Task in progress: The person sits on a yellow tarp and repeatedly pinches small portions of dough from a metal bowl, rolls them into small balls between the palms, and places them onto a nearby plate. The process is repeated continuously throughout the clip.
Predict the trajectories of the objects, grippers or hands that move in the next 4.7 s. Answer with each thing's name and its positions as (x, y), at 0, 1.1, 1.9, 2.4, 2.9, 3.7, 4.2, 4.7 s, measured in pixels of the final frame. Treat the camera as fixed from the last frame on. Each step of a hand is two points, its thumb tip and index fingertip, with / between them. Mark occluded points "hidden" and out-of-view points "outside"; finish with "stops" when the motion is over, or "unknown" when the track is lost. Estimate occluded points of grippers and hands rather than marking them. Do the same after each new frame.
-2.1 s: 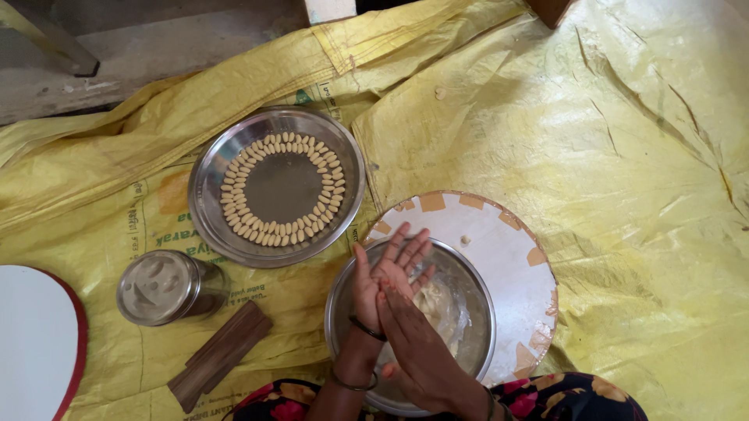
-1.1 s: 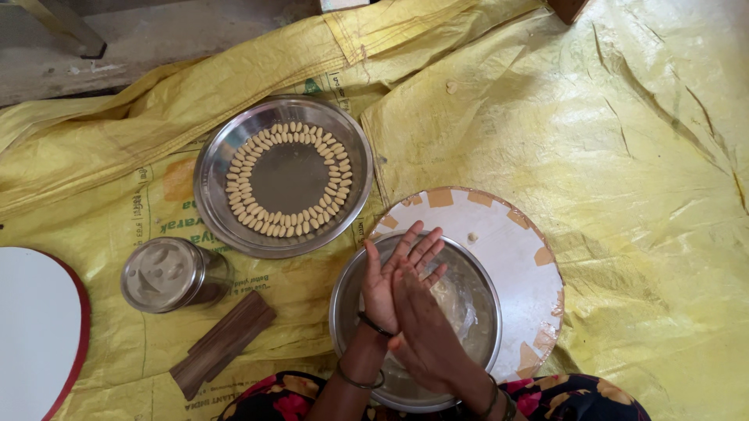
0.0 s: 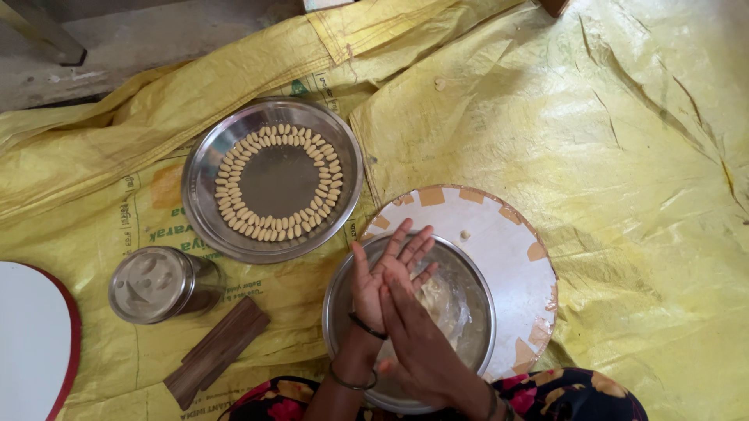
right hand: (377, 354)/(388, 287) (388, 328)/(387, 283) (381, 334)/(398, 275) (382, 337)/(395, 276) (383, 357)/(392, 290) (396, 358)/(391, 297) (398, 350)/(395, 294) (398, 327)/(402, 280)

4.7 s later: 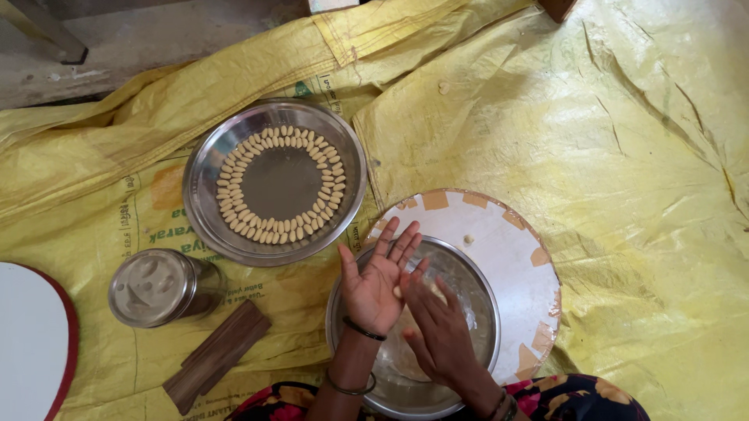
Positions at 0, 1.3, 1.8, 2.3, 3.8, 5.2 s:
small dough ball: (398, 291) hidden (399, 301) hidden (478, 251) (478, 251)
left hand: (338, 248)/(399, 222) (330, 246)/(397, 214) (353, 247)/(413, 222) (422, 266)/(422, 246) (422, 313)/(415, 262) (423, 311)/(417, 270)
right hand: (398, 330)/(401, 283) (401, 338)/(386, 289) (400, 309)/(399, 287) (508, 246)/(502, 246) (422, 301)/(419, 284) (422, 287)/(420, 277)

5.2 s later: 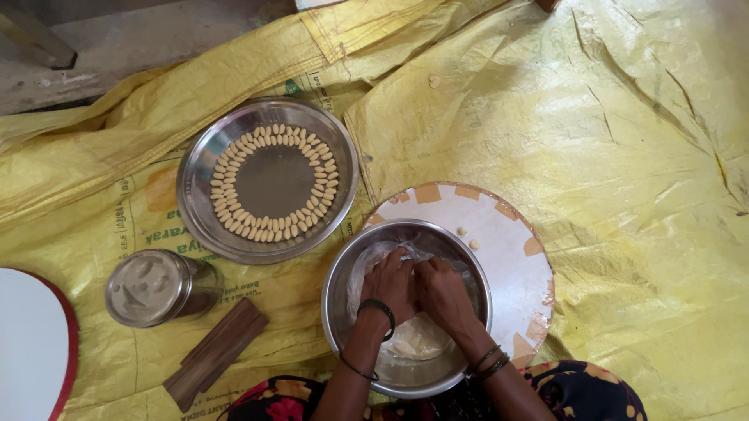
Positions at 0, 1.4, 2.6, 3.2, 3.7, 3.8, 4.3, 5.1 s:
left hand: (421, 304)/(414, 263) (413, 264)/(421, 250) (419, 266)/(413, 235) (415, 260)/(404, 237) (421, 266)/(408, 238) (420, 264)/(407, 239) stops
right hand: (419, 279)/(417, 269) (437, 264)/(432, 252) (431, 263)/(424, 258) (428, 267)/(422, 252) (432, 262)/(425, 256) (437, 259)/(426, 259) (428, 266)/(425, 255) (428, 264)/(423, 251)

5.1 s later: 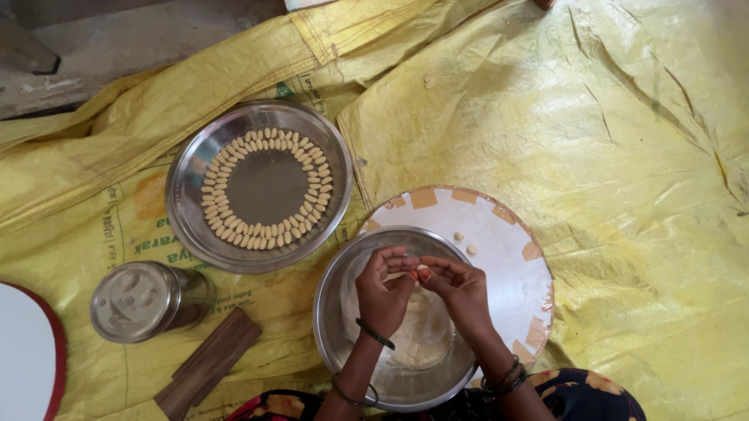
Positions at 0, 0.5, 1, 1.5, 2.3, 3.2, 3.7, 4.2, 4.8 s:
small dough ball: (423, 270) hidden hidden hidden hidden hidden hidden hidden (378, 290)
left hand: (412, 272)/(403, 251) (337, 253)/(384, 226) (335, 252)/(391, 223) (325, 252)/(386, 222) (322, 251)/(381, 221) (327, 252)/(385, 222) (333, 252)/(394, 225) (333, 252)/(394, 226) (318, 252)/(379, 221)
right hand: (426, 274)/(421, 260) (383, 321)/(377, 287) (380, 333)/(379, 285) (382, 343)/(366, 300) (386, 333)/(371, 295) (386, 322)/(377, 281) (388, 315)/(375, 300) (393, 318)/(383, 287) (386, 320)/(380, 285)

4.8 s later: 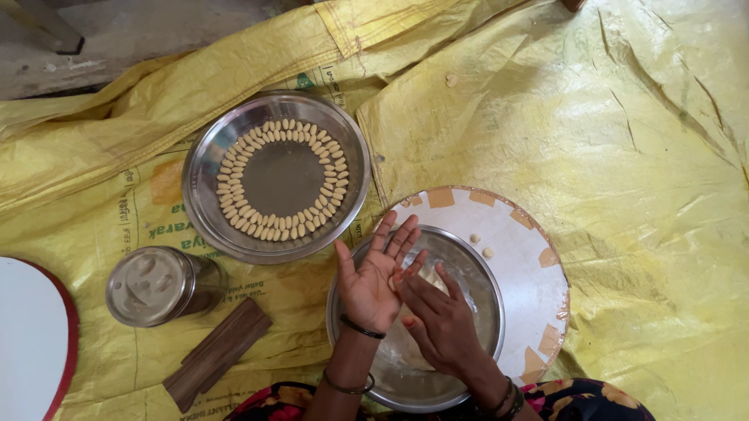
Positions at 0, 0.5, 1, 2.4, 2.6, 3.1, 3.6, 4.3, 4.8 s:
small dough ball: (394, 284) hidden hidden hidden hidden hidden (483, 234) stops
left hand: (334, 243)/(396, 214) (340, 242)/(401, 215) (338, 242)/(401, 213) (413, 254)/(429, 232) (442, 276)/(436, 249) (436, 310)/(433, 268) (423, 301)/(426, 266) (427, 303)/(425, 268) (431, 299)/(426, 268)
right hand: (401, 314)/(395, 279) (395, 318)/(397, 273) (401, 330)/(385, 293) (506, 248)/(507, 241) (509, 250)/(510, 231) (466, 270)/(458, 259) (429, 297)/(425, 281) (432, 290)/(426, 279) (434, 296)/(428, 282)

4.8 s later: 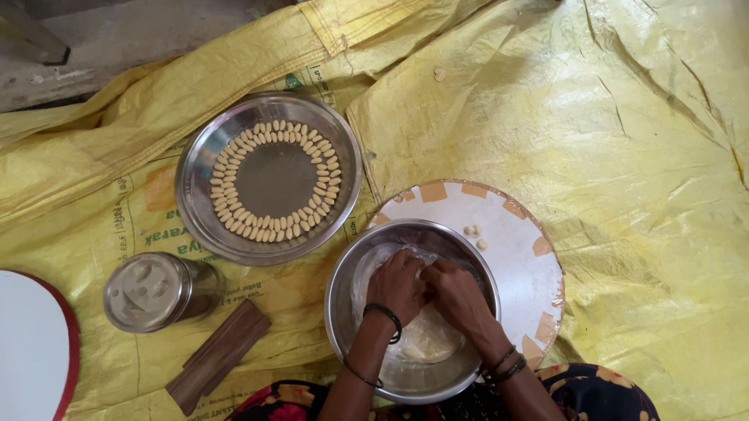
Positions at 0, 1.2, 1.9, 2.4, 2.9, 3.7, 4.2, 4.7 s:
left hand: (427, 294)/(421, 263) (426, 291)/(421, 263) (424, 263)/(429, 258) (427, 259)/(426, 251) (426, 258)/(424, 248) (431, 268)/(424, 244) (422, 264)/(418, 240) (426, 263)/(419, 238)
right hand: (430, 291)/(424, 277) (439, 280)/(430, 269) (445, 265)/(442, 254) (439, 266)/(440, 253) (440, 262)/(439, 249) (438, 266)/(438, 255) (434, 268)/(430, 256) (442, 261)/(433, 258)

